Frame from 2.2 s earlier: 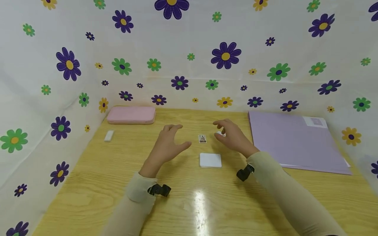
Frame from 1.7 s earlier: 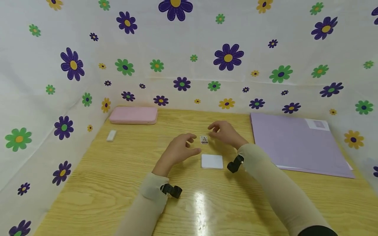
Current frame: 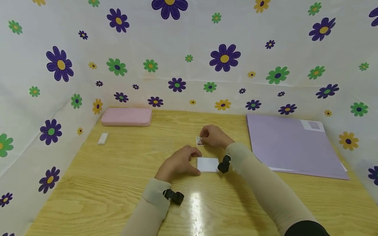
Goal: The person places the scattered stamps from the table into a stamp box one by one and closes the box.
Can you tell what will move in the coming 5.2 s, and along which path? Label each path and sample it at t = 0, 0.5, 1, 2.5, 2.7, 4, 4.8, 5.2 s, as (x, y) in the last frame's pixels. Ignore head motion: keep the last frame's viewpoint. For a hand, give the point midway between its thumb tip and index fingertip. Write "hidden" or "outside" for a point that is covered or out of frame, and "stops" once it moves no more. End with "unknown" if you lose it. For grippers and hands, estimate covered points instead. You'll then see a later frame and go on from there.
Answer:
stamp with brown picture: (200, 141) (200, 141) (200, 141) (205, 156) (204, 159) (202, 163) stops
right hand: (202, 138) (203, 138) (204, 138) (208, 151) (206, 155) (204, 158) stops

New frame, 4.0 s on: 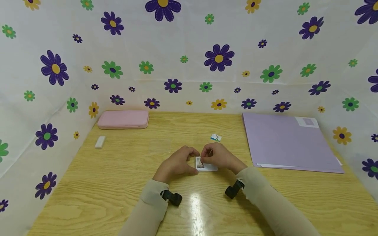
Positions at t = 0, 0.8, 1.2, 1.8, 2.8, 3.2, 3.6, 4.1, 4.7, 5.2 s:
right hand: (202, 158) (202, 159) (201, 159) (201, 158) (204, 153) (210, 142) (213, 135) (216, 133) stops

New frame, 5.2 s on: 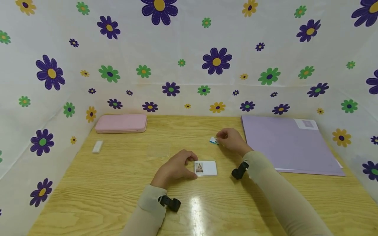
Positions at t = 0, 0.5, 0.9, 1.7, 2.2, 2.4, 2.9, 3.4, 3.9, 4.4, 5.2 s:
white stamp with blue-green stripe: (214, 141) (214, 140) (215, 141) (216, 143) (219, 146) (218, 147) (216, 153) (212, 161) (210, 165) stops
right hand: (217, 137) (217, 139) (218, 139) (219, 139) (221, 143) (221, 144) (218, 149) (214, 157) (212, 160) stops

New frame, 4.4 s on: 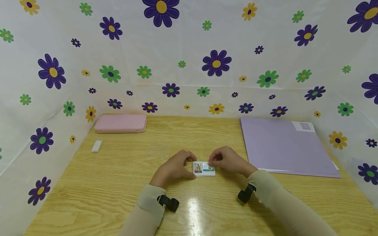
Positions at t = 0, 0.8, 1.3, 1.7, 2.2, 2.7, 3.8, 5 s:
left hand: (197, 167) (197, 167) (197, 167) (197, 164) (195, 159) (186, 150) (158, 145) (153, 149)
right hand: (209, 162) (208, 162) (209, 159) (208, 154) (205, 150) (198, 143) (174, 146) (166, 149)

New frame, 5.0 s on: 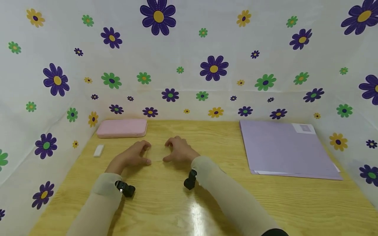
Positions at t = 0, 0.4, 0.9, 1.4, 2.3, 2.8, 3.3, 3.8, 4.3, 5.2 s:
clear plastic box lid: (157, 155) (157, 155) (164, 158) (177, 163) (198, 167) (203, 170) stops
left hand: (154, 152) (153, 154) (159, 157) (171, 162) (190, 166) (196, 167) (198, 169) (198, 170) stops
right hand: (166, 152) (166, 152) (173, 155) (186, 161) (206, 164) (211, 166) (212, 168) stops

